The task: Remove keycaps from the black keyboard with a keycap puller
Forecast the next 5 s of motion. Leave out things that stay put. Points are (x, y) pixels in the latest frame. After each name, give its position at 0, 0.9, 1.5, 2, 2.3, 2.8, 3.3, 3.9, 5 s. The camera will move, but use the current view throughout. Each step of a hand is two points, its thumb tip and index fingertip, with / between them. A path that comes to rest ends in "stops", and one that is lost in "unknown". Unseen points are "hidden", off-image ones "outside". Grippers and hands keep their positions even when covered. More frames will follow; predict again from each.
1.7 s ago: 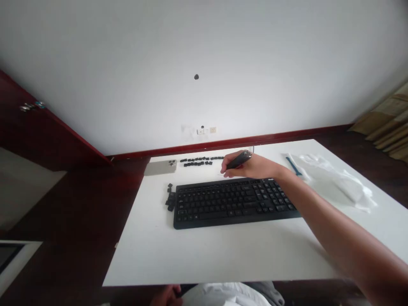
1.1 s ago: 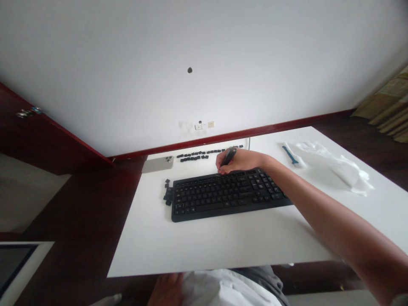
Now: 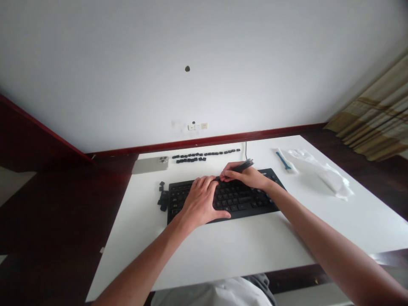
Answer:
black keycap puller: (240, 167) (237, 184) (233, 213) (231, 218) (231, 218) (232, 219) (232, 219) (233, 220) (235, 229)
left hand: (230, 216)/(221, 185) (215, 190)/(221, 184) (219, 185)/(221, 183) stops
right hand: (226, 172)/(224, 175) (224, 191)/(219, 192) (221, 204)/(220, 208) (220, 204)/(218, 206) (220, 202)/(218, 204) (220, 203)/(219, 205) (220, 203)/(219, 205) (220, 203)/(220, 205) (219, 212)/(219, 215)

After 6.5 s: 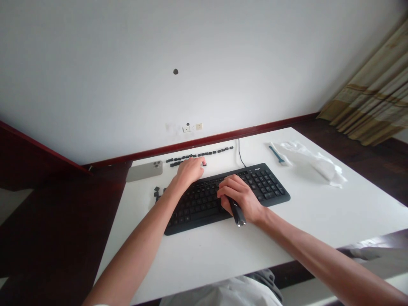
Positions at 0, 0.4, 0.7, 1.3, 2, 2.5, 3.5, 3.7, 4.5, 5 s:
black keycap puller: (236, 210) (236, 211) (251, 193) (241, 160) (242, 165) (236, 163) (227, 182) (225, 185) (228, 181) (231, 189)
left hand: (198, 168)/(204, 164) (198, 163)/(203, 159) (201, 166)/(206, 163) (233, 214)/(221, 183) (226, 224)/(222, 180) (226, 223)/(219, 181) (228, 220)/(218, 181) (229, 215)/(218, 181) (228, 212)/(219, 182) (227, 206)/(220, 187)
right hand: (225, 195)/(220, 199) (225, 196)/(219, 200) (234, 180)/(228, 182) (222, 158)/(226, 167) (223, 161)/(225, 172) (218, 161)/(223, 171) (221, 174)/(226, 180) (224, 177)/(225, 181) (229, 177)/(223, 180) (228, 182)/(223, 186)

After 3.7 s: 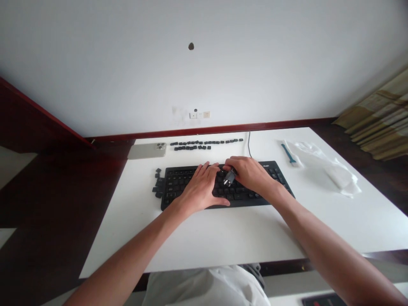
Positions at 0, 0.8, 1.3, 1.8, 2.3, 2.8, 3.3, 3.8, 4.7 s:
black keycap puller: (230, 176) (233, 173) (236, 181) (237, 187) (238, 198) (232, 200) stops
left hand: (230, 207)/(222, 171) (229, 203)/(224, 173) (229, 198)/(225, 178) (218, 183)/(223, 174) (216, 178)/(221, 174) (223, 173)/(226, 172) (221, 173)/(225, 174) (222, 174)/(225, 174) (218, 174)/(223, 176)
right hand: (230, 168)/(230, 172) (236, 169)/(228, 171) (234, 174)/(228, 177) (231, 178)/(232, 185) (225, 183)/(223, 180) (221, 185)/(229, 190) (221, 182)/(227, 189) (219, 184)/(228, 190) (222, 182)/(227, 190)

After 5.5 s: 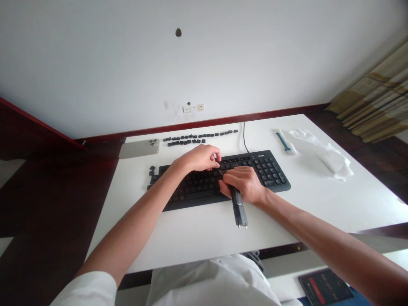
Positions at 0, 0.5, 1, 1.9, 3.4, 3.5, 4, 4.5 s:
black keycap puller: (238, 207) (258, 147) (158, 124) (179, 153) (172, 148) (172, 148) (171, 147) (181, 153)
black keycap: hidden hidden hidden (195, 155) (214, 142) (213, 142) (208, 139) (208, 140)
left hand: (217, 166)/(219, 164) (230, 161)/(235, 148) (164, 126)/(171, 131) (191, 158)/(188, 154) (185, 154)/(184, 151) (185, 153)/(184, 152) (185, 153)/(183, 152) (191, 158)/(191, 158)
right hand: (222, 181)/(234, 189) (238, 147)/(246, 157) (212, 167)/(213, 161) (197, 154)/(196, 158) (219, 141)/(214, 142) (217, 141)/(213, 143) (213, 141)/(207, 141) (197, 160)/(193, 152)

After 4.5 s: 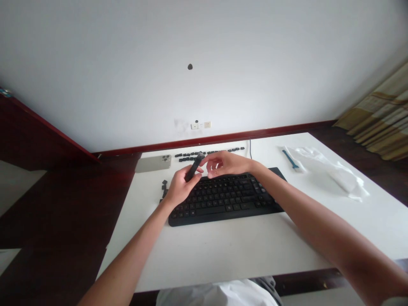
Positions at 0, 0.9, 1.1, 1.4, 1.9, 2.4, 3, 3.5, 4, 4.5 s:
black keycap puller: (193, 168) (228, 169) (252, 169) (267, 159) (258, 168) (257, 171) (253, 168) (245, 187) (252, 203) (245, 212)
left hand: (202, 173)/(202, 173) (221, 182)/(214, 188) (240, 180)/(233, 186) (237, 179)/(232, 174) (246, 217)/(232, 180) (243, 219)/(232, 183) (244, 218)/(231, 184) (244, 215)/(231, 184) (245, 214)/(233, 187) (227, 182)/(233, 183)
right hand: (208, 176)/(204, 168) (232, 176)/(223, 168) (237, 179)/(233, 174) (249, 161)/(244, 163) (241, 172)/(236, 169) (241, 177)/(236, 177) (240, 179)/(236, 180) (243, 190)/(235, 192) (234, 199)/(240, 202) (229, 201)/(239, 206)

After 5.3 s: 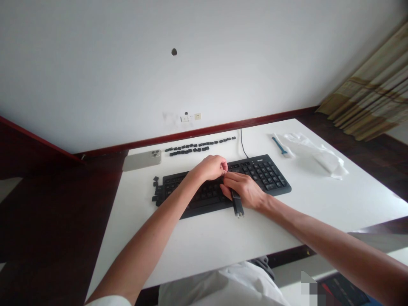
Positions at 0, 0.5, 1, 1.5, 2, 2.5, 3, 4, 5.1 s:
black keycap puller: (237, 202) (236, 202) (237, 201) (238, 202) (242, 193) (245, 189) (241, 196) (236, 201) (237, 200)
right hand: (223, 185)/(229, 194) (223, 185)/(228, 193) (224, 185)/(229, 193) (224, 185)/(230, 193) (228, 182)/(226, 183) (224, 182)/(229, 186) (221, 185)/(229, 190) stops

